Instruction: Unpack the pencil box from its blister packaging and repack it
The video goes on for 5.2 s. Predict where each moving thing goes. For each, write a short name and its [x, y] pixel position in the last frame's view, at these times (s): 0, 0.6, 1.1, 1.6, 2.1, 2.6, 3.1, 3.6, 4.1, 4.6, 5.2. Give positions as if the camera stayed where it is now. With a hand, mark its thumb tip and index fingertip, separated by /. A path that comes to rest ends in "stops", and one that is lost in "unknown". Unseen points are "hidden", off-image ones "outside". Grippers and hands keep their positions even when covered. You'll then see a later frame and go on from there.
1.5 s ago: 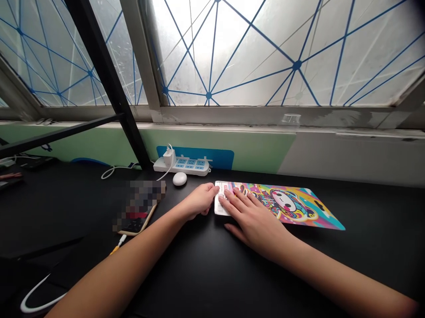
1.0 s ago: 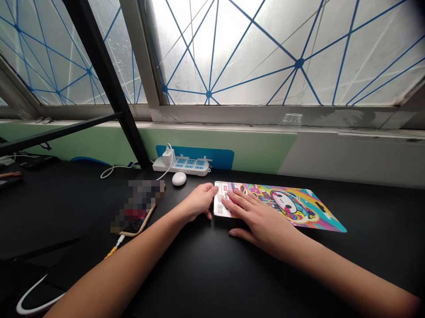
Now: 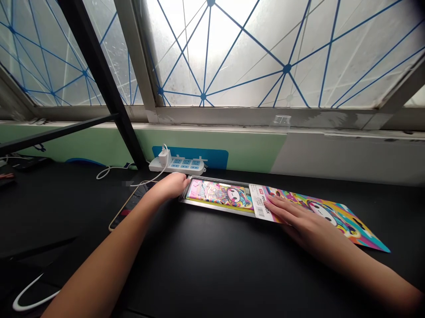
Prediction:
colorful cartoon backing card: [311, 214] [320, 214] [322, 188] [265, 281] [246, 225] [245, 226] [247, 223] stops
clear plastic blister tray: [229, 196] [228, 197] [231, 198] [235, 195] stops
green cartoon pencil box: [224, 194] [226, 195] [227, 195] [231, 193] [234, 193] [234, 193] [233, 193] [234, 194] [235, 194] [238, 187] [248, 238]
left hand: [190, 182]/[184, 189] [236, 204]/[234, 187] [229, 199]/[229, 186] [229, 198]/[232, 190] [227, 203]/[234, 191] [229, 198]/[233, 190] [226, 197]/[231, 192] [226, 197]/[223, 185] [227, 198]/[219, 174] [217, 191]/[215, 180] [212, 252]/[217, 225]
right hand: [281, 219]/[264, 203] [293, 215]/[269, 204] [343, 203]/[320, 184] [222, 295]/[205, 270] [210, 237]/[205, 229] [216, 231]/[214, 238] [252, 197]/[253, 187] [251, 200]/[253, 187] [252, 203]/[258, 186] [264, 191]/[264, 187] [295, 265]/[287, 259]

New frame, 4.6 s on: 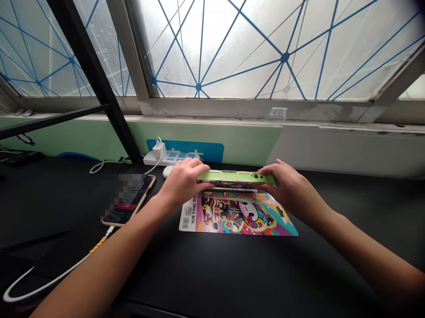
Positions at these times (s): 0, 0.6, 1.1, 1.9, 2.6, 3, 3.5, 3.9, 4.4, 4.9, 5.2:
green cartoon pencil box: [232, 179] [240, 228] [240, 226] [251, 234] [248, 232] [246, 226] [243, 222] [243, 223] [245, 223] [247, 227] [247, 228]
left hand: [211, 184]/[209, 173] [205, 243]/[210, 217] [203, 247]/[203, 201] [207, 236]/[199, 208] [212, 233]/[211, 221] [209, 228]/[205, 207] [205, 239]/[198, 195] [205, 240]/[196, 189] [206, 239]/[196, 188] [197, 218]/[210, 213] [204, 229]/[203, 206]
right hand: [258, 183]/[258, 179] [285, 253]/[277, 248] [282, 244]/[276, 224] [305, 220]/[282, 217] [288, 227]/[284, 214] [281, 220]/[277, 211] [237, 225]/[237, 208] [233, 217]/[235, 209] [232, 217]/[235, 212] [236, 219]/[241, 206] [270, 286]/[273, 286]

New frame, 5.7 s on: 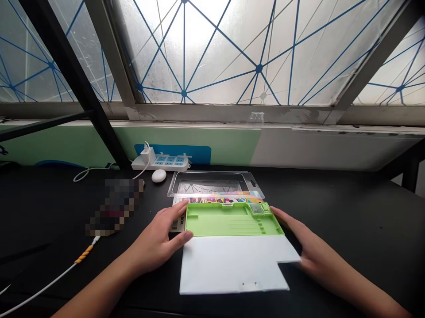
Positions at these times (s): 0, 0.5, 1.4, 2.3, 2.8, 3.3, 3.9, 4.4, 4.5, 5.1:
colorful cartoon backing card: [220, 201] [220, 201] [220, 201] [222, 211] [227, 222] [231, 238] [274, 205] [287, 216] [287, 213] [295, 211]
clear plastic blister tray: [215, 185] [215, 185] [215, 185] [215, 185] [215, 185] [215, 185] [211, 190] [213, 192] [214, 193] [219, 197]
green cartoon pencil box: [232, 223] [231, 221] [213, 181] [214, 183] [209, 180] [209, 180] [206, 192] [208, 196] [208, 197] [213, 202]
left hand: [190, 230]/[187, 201] [194, 245]/[183, 195] [192, 189]/[184, 168] [196, 192]/[202, 179] [192, 189]/[198, 177] [191, 188]/[198, 178] [178, 195]/[199, 188] [204, 208]/[207, 187] [204, 210]/[207, 190] [203, 210]/[208, 193]
right hand: [276, 250]/[271, 209] [273, 240]/[270, 209] [244, 193]/[242, 175] [228, 251]/[215, 209] [229, 221]/[227, 207] [231, 217]/[238, 214] [266, 184]/[278, 195] [253, 195]/[263, 205] [256, 195]/[269, 204] [265, 196]/[277, 202]

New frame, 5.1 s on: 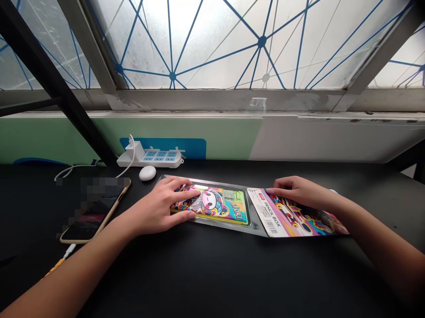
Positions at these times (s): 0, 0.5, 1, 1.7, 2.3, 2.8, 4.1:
colorful cartoon backing card: [302, 213] [297, 213] [295, 214] [314, 209] [294, 213] [291, 220] [239, 216]
clear plastic blister tray: [209, 204] [208, 204] [205, 205] [208, 204] [209, 205] [211, 211] [166, 219]
left hand: [194, 214]/[201, 193] [194, 217]/[202, 193] [203, 230]/[208, 195] [200, 220]/[208, 194] [202, 217]/[208, 193] [192, 201]/[199, 173] [169, 179]/[188, 169]
right hand: [266, 194]/[279, 200] [262, 191]/[277, 198] [259, 190]/[274, 199] [267, 185]/[282, 194] [258, 185]/[271, 196] [256, 195]/[267, 202] [188, 209]/[195, 187]

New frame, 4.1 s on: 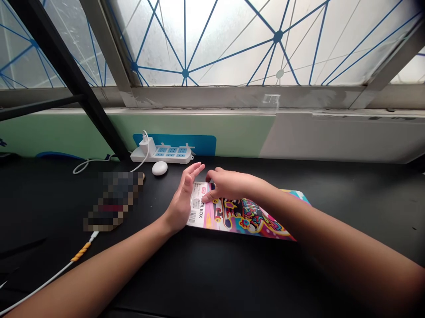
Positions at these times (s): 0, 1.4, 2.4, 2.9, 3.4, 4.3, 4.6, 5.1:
colorful cartoon backing card: [249, 212] [233, 199] [240, 175] [228, 185] [233, 189] [252, 192] stops
clear plastic blister tray: [191, 208] [230, 188] [238, 195] [228, 195] hidden hidden hidden hidden
green cartoon pencil box: hidden [228, 188] [235, 194] [228, 195] hidden hidden hidden hidden
left hand: [186, 173]/[201, 164] [198, 175]/[209, 176] [208, 210]/[219, 179] [156, 156]/[183, 163] [190, 177]/[187, 168] [201, 182]/[198, 167] [198, 180]/[196, 164] [197, 180]/[197, 169]
right hand: [201, 202]/[206, 183] [266, 198]/[271, 206] [260, 196]/[261, 173] [264, 200]/[267, 193] [255, 205]/[245, 190] [207, 215]/[198, 189] [203, 215]/[194, 186] [207, 220]/[198, 188]

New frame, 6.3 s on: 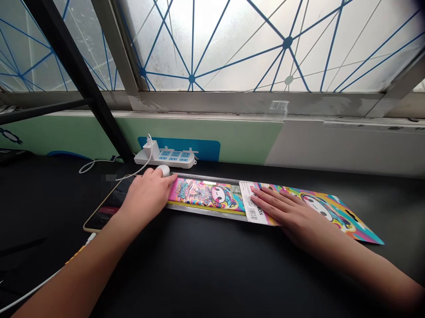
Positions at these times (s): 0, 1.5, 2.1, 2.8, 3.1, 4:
colorful cartoon backing card: [305, 209] [257, 273] [222, 235] [219, 234] stops
clear plastic blister tray: [212, 196] [218, 195] [227, 192] [222, 192] stops
green cartoon pencil box: [209, 194] [215, 194] [224, 191] [219, 191] stops
left hand: [177, 183]/[181, 177] [212, 220]/[217, 187] [222, 194]/[228, 185] [213, 192]/[221, 184] [213, 192]/[221, 184] [213, 193]/[216, 176]
right hand: [277, 212]/[252, 198] [201, 306]/[190, 279] [171, 249]/[170, 226] [177, 254]/[184, 226] unknown

